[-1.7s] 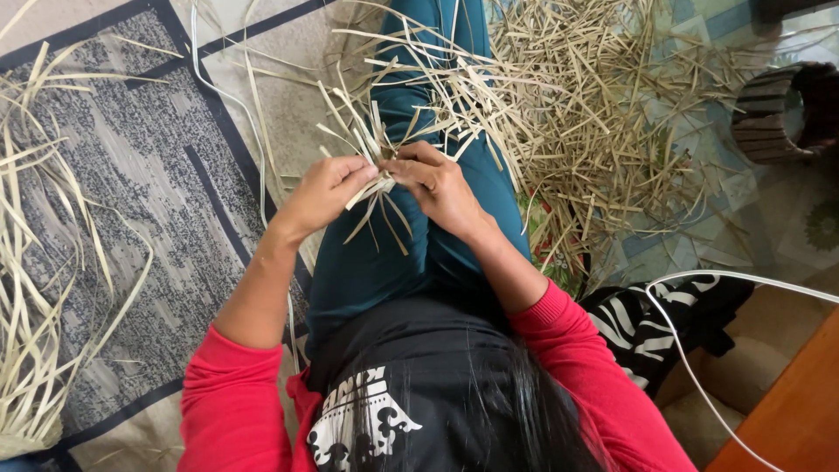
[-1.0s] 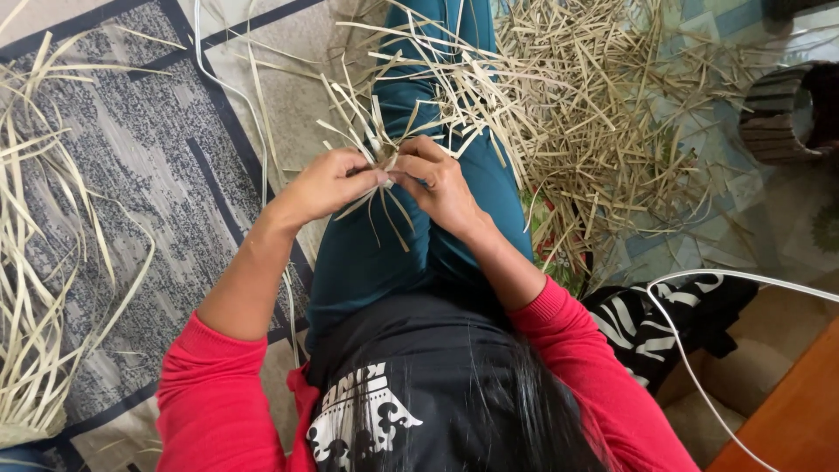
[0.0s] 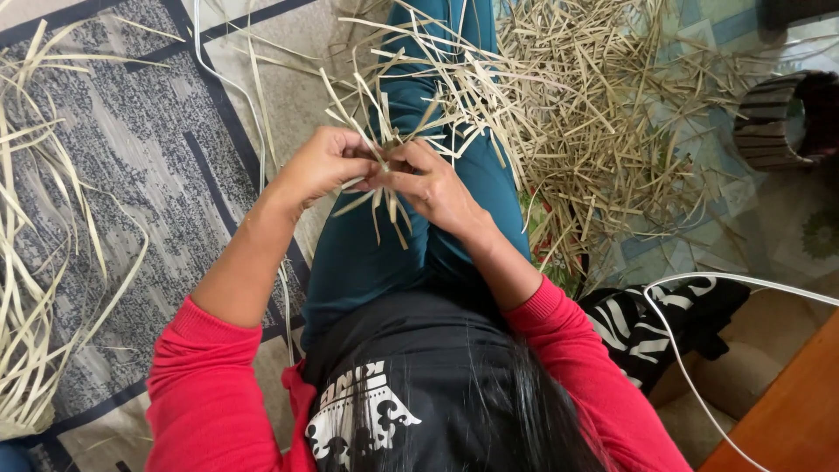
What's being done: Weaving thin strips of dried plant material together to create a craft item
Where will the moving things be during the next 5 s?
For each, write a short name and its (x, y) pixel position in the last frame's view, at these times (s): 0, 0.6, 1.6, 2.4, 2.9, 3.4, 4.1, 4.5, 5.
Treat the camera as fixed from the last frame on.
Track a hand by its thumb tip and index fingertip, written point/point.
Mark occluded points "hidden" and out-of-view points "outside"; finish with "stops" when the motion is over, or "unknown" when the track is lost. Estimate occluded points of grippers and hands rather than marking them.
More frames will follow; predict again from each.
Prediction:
small woven straw piece with loose ends: (381, 160) (388, 161) (394, 155) (424, 154) (446, 158) (447, 157) (429, 155) stops
left hand: (377, 168)/(380, 160) (387, 176)/(385, 166) (388, 158)/(387, 165) (415, 168)/(412, 165) (435, 183)/(439, 177) (436, 165)/(426, 187) (435, 177)/(423, 174) (435, 166)/(423, 171) (428, 167)/(429, 169)
right hand: (381, 182)/(373, 182) (393, 183)/(386, 182) (407, 170)/(397, 168) (455, 179)/(444, 171) (458, 179)/(451, 168) (465, 218)/(437, 180) (434, 163)/(438, 149) (438, 158)/(441, 147) (439, 158)/(442, 146)

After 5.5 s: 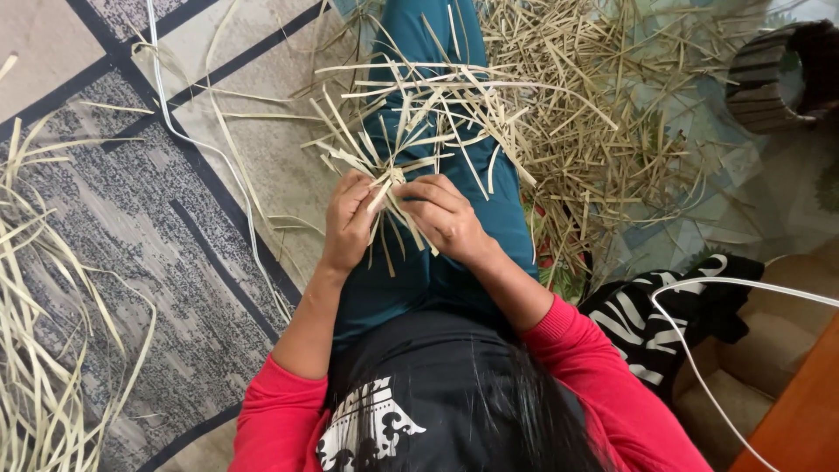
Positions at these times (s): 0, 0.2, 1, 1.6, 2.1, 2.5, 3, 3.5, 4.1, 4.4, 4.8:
small woven straw piece with loose ends: (389, 181) (390, 181) (390, 189) (387, 189) (386, 187) (389, 187) (388, 184) (367, 194) (352, 196) (358, 192) (365, 195)
left hand: (383, 190)/(384, 207) (387, 193)/(385, 209) (398, 203)/(389, 208) (394, 202)/(387, 211) (391, 199)/(391, 202) (398, 203)/(397, 201) (387, 188)/(384, 164) (359, 191)/(354, 187) (346, 202)/(339, 177) (352, 213)/(345, 169) (356, 208)/(351, 164)
right hand: (404, 207)/(398, 203) (408, 215)/(394, 210) (394, 186)/(395, 174) (399, 203)/(400, 195) (398, 192)/(390, 186) (401, 194)/(384, 187) (391, 196)/(394, 184) (373, 203)/(363, 200) (370, 207)/(351, 193) (362, 218)/(352, 201) (367, 208)/(369, 196)

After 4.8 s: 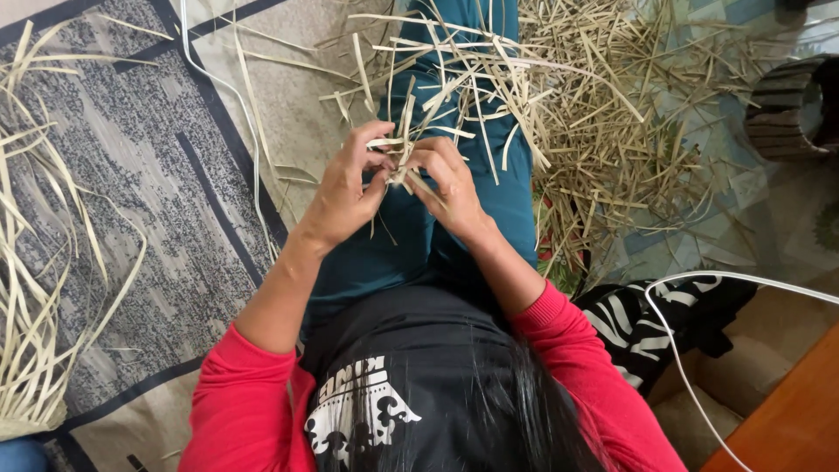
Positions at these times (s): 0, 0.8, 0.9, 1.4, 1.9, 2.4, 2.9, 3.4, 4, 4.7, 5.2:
left hand: (385, 173)/(391, 123) (385, 166)/(382, 144) (397, 176)/(384, 148) (369, 150)/(368, 144) (370, 179)/(370, 162) (390, 161)/(378, 162) (381, 167)/(381, 171) (397, 176)/(392, 177) (384, 180)/(388, 185) (386, 180)/(384, 184) (403, 190)/(394, 185)
right hand: (398, 175)/(402, 162) (393, 173)/(400, 149) (390, 173)/(399, 151) (389, 172)/(397, 157) (386, 169)/(385, 167) (384, 171)/(383, 173) (439, 165)/(433, 150) (399, 177)/(398, 160) (404, 206)/(394, 199) (395, 201)/(388, 199) (411, 176)/(402, 177)

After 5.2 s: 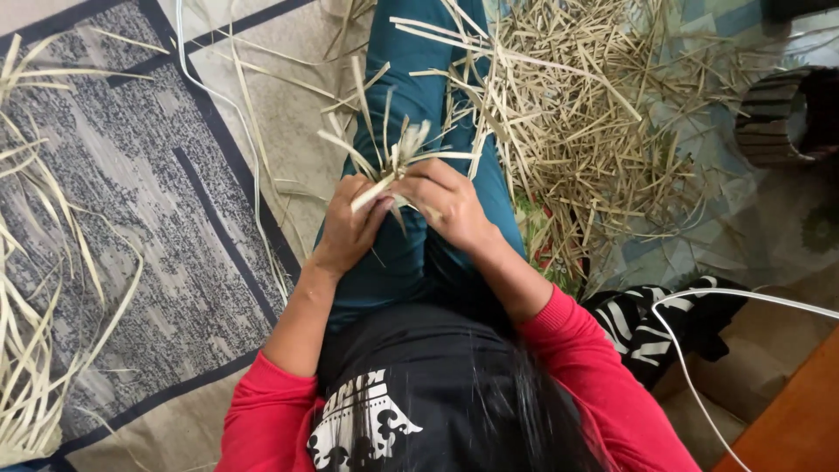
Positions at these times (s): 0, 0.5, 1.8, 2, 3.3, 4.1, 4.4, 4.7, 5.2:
small woven straw piece with loose ends: (393, 181) (390, 181) (388, 185) (383, 183) (389, 182) (377, 187) (389, 184) (393, 187) (373, 177)
left hand: (397, 201)/(388, 196) (381, 193)/(381, 190) (389, 192)/(392, 205) (384, 189)/(381, 201) (387, 184)/(380, 200) (365, 193)/(359, 196) (372, 196)/(373, 183) (365, 201)/(376, 181) (353, 194)/(346, 187)
right hand: (405, 187)/(396, 187) (388, 192)/(395, 186) (398, 188)/(398, 188) (402, 204)/(395, 203) (403, 186)/(395, 178) (383, 204)/(387, 192) (394, 208)/(400, 185) (397, 207)/(403, 187) (366, 194)/(382, 170)

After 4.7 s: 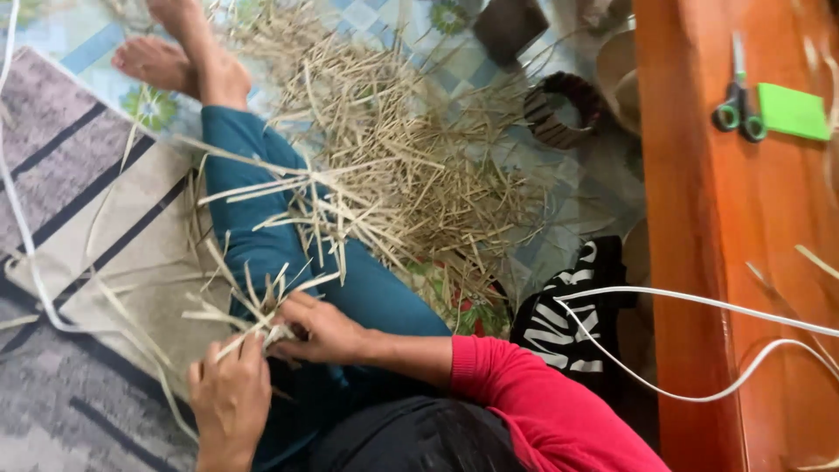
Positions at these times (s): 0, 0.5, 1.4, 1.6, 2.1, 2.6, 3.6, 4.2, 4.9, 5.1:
small woven straw piece with loose ends: (271, 333) (254, 333) (245, 335) (248, 335) stops
left hand: (255, 358)/(256, 336) (242, 359)/(231, 357) (245, 348)/(250, 355) (248, 348)/(253, 353) (255, 350)/(260, 349) (231, 352)/(259, 347) (266, 343)/(260, 359) (258, 341)/(255, 351) stops
right hand: (281, 348)/(276, 329) (256, 351)/(260, 323) (266, 336)/(250, 339) (268, 349)/(257, 337) (261, 346)/(261, 337) (262, 353)/(248, 351) (262, 340)/(258, 329) (268, 333)/(263, 336) (259, 342)/(257, 332) (265, 345)/(261, 344)

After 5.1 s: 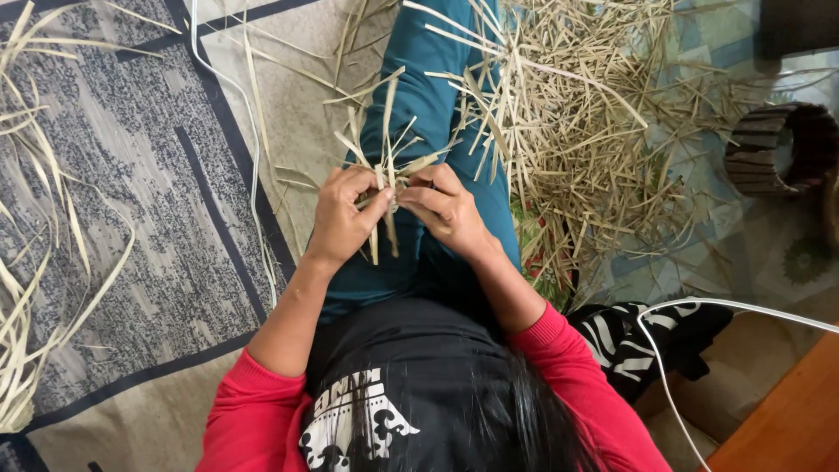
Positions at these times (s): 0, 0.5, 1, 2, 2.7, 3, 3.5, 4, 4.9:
small woven straw piece with loose ends: (392, 185) (399, 186) (386, 190) (389, 191) (389, 191) (391, 192) (392, 187) (391, 193) (395, 202)
left hand: (393, 193)/(387, 196) (404, 191)/(401, 188) (383, 202)/(375, 187) (382, 199)/(384, 198) (383, 197)/(384, 199) (401, 206)/(389, 208) (402, 203)/(391, 207) (395, 202)/(388, 208) (407, 211)/(381, 216)
right hand: (401, 201)/(399, 197) (407, 192)/(407, 181) (403, 195)/(386, 178) (394, 203)/(390, 181) (405, 213)/(393, 203) (396, 187)/(394, 184) (396, 194)/(401, 188) (393, 217)/(393, 207) (403, 203)/(398, 195)

